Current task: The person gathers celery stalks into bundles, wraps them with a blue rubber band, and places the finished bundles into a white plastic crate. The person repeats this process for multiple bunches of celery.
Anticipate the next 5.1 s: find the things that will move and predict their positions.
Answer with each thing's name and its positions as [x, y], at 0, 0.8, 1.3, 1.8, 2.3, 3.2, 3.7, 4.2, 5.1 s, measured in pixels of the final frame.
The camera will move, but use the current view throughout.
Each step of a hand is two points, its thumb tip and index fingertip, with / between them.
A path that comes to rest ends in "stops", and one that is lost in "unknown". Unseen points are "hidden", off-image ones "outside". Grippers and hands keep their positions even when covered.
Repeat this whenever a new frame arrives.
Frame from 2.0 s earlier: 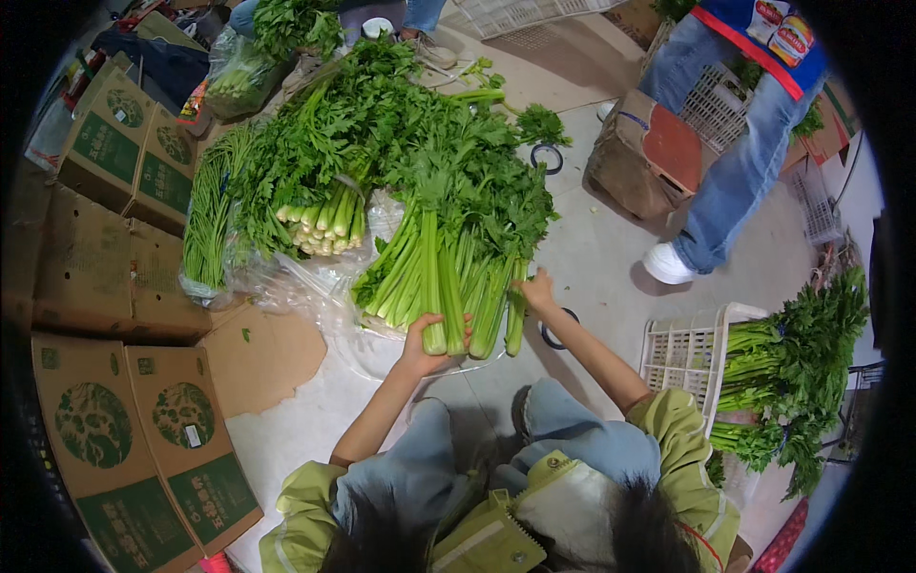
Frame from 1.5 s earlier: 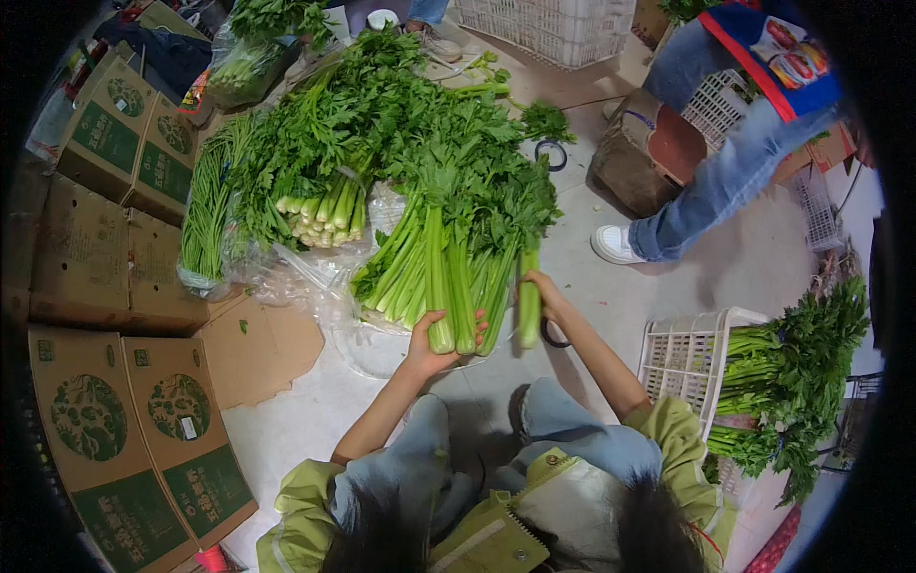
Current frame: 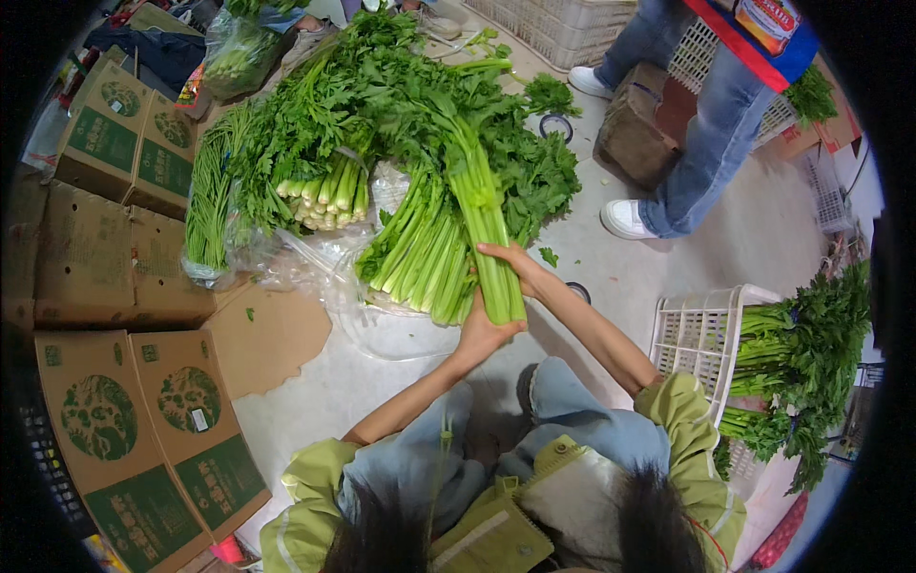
celery bunch: [481, 212] [476, 229] [494, 223] [484, 228] [461, 242] [483, 234] [479, 231] [454, 223] [459, 247]
left hand: [522, 321]/[498, 284] [474, 302]/[503, 300] [478, 283]/[494, 273] [511, 301]/[484, 265] [492, 311]/[452, 283] [476, 300]/[479, 277] [512, 310]/[486, 269] [478, 324]/[444, 267] [465, 288]/[478, 278]
right hand: [481, 244]/[474, 244] [489, 240]/[478, 250] [498, 234]/[502, 220] [499, 231]/[505, 220] [469, 268]/[471, 262] [508, 251]/[499, 245] [482, 265]/[484, 249] [468, 246]/[464, 230] [458, 242]/[473, 249]

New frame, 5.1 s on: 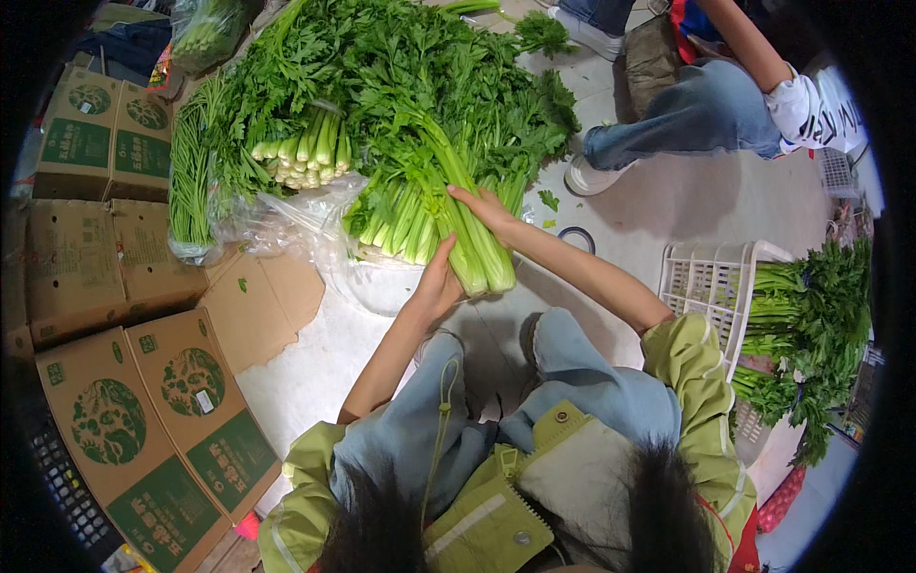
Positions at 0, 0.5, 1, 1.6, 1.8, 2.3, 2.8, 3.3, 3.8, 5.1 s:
celery bunch: [451, 193] [452, 194] [451, 201] [455, 206] stops
blue tape roll: [575, 245] [575, 245] [575, 245] [560, 235] [522, 251] [500, 267] [495, 271] [494, 270] [496, 259] [496, 249]
left hand: [460, 238]/[473, 226] [452, 240]/[465, 234] [441, 253]/[490, 251] [441, 254]/[484, 253] [437, 253]/[484, 250] [421, 253]/[475, 250] [430, 255]/[477, 253] [431, 253]/[479, 254] [433, 253]/[477, 252] [441, 253]/[485, 252]
right hand: [450, 189]/[467, 195] [446, 211]/[447, 213] [450, 213]/[452, 222] [551, 253]/[554, 249] [538, 244]/[532, 247] [502, 254]/[500, 261] [499, 261]/[501, 265] [496, 265]/[502, 268] [509, 242]/[502, 240] [552, 210]/[547, 212]

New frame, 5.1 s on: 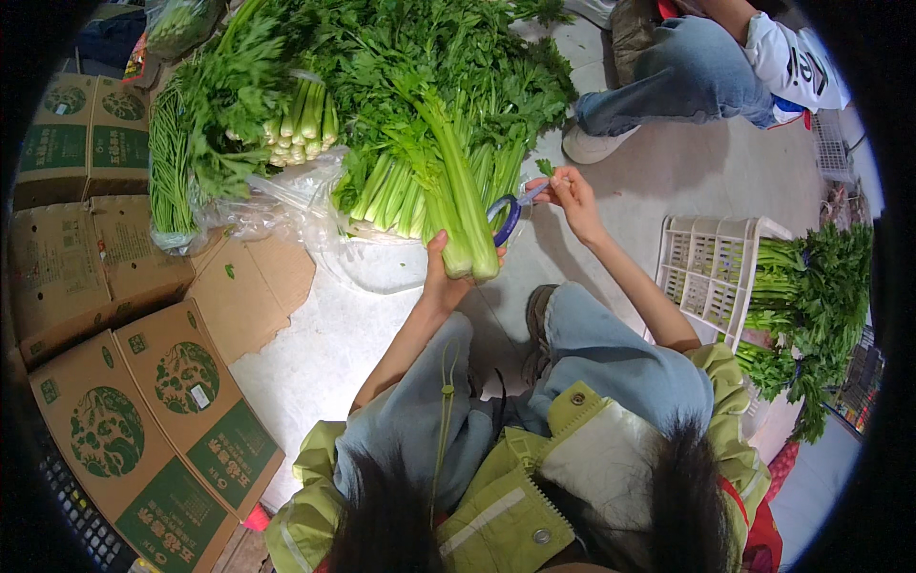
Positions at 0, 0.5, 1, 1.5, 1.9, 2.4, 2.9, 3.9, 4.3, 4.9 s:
celery bunch: [449, 183] [451, 185] [453, 177] [455, 175] [455, 178] [455, 180] [450, 182] [471, 173] [456, 155] [459, 181]
blue tape roll: [501, 221] [506, 217] [487, 198] [485, 194] [491, 214] [516, 219] [508, 226] [479, 217] [462, 213] [530, 218]
left hand: [438, 227]/[484, 223] [449, 228]/[483, 229] [486, 241]/[488, 222] [478, 234]/[488, 218] [471, 232]/[493, 227] [460, 233]/[487, 235] [426, 223]/[481, 224] [519, 264]/[498, 227] [477, 234]/[497, 221] [459, 227]/[491, 225]
right hand: [553, 179]/[548, 182] [545, 192]/[533, 204] [483, 245]/[482, 233] [473, 226]/[472, 222] [507, 195]/[505, 195] [541, 205]/[530, 209] [507, 217]/[513, 230] [444, 278]/[464, 259] [444, 231]/[478, 218] [525, 211]/[550, 223]

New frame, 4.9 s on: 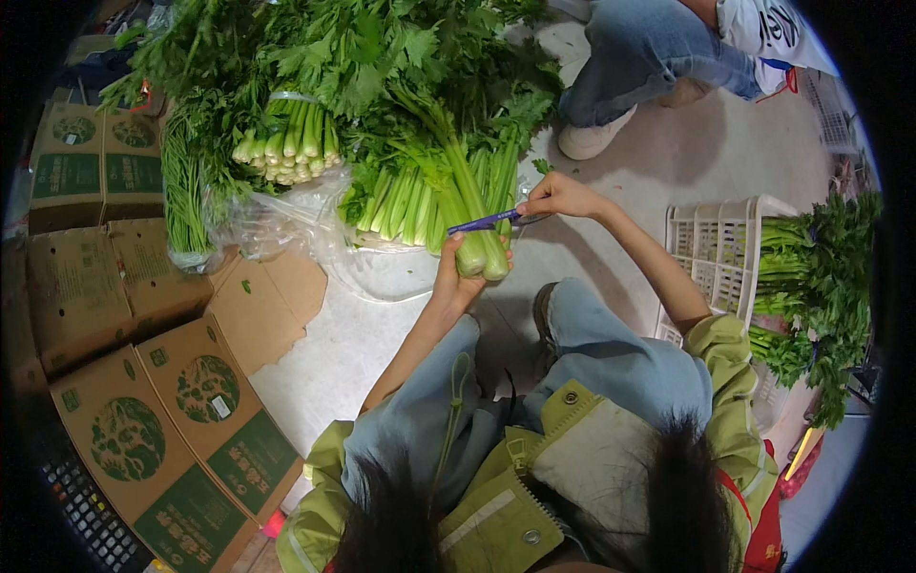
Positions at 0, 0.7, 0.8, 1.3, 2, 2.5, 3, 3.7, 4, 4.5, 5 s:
celery bunch: [455, 186] [450, 181] [450, 179] [450, 182] [457, 179] [459, 188] [458, 187] [449, 195] [448, 196] [453, 196] [433, 198]
blue tape roll: [527, 216] [505, 238] [503, 238] [474, 242] [428, 249] [520, 224] [507, 234] [524, 247] [510, 251] [503, 254] [486, 251]
left hand: [457, 230]/[490, 227] [431, 228]/[483, 224] [429, 228]/[482, 225] [439, 230]/[490, 228] [506, 262]/[510, 244] [478, 241]/[502, 236] [478, 233]/[495, 231] [445, 233]/[492, 235] [440, 231]/[489, 234] [448, 233]/[438, 222] [416, 234]/[455, 235]
right hand: [521, 210]/[547, 220] [493, 224]/[489, 234] [499, 230]/[489, 233] [484, 232]/[476, 235] [418, 263]/[444, 250] [527, 221]/[526, 227] [498, 238]/[515, 233] [508, 233]/[507, 248] [498, 231]/[500, 251] [488, 240]/[495, 252] [468, 240]/[483, 248]

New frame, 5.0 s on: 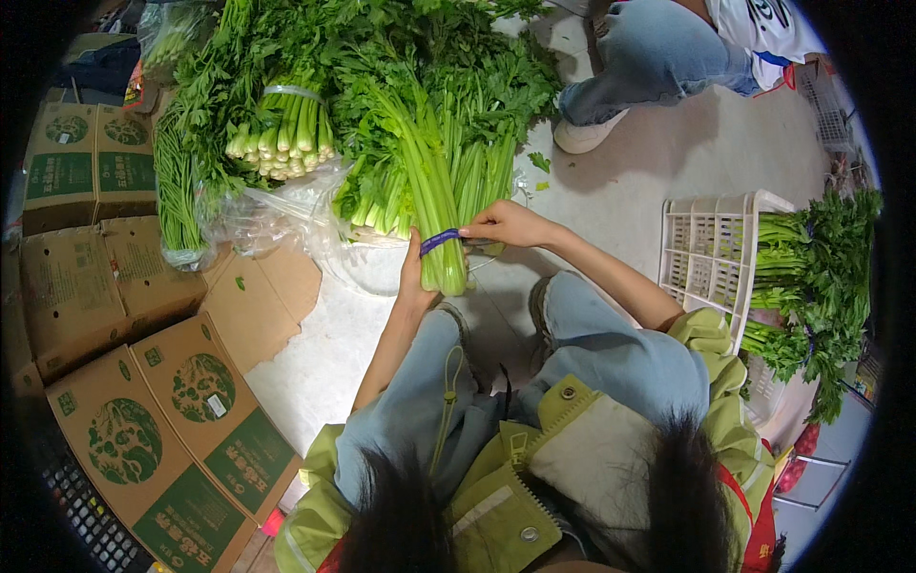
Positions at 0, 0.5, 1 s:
left hand: [411, 228]/[450, 229] [419, 228]/[443, 230] [461, 239]/[427, 222]

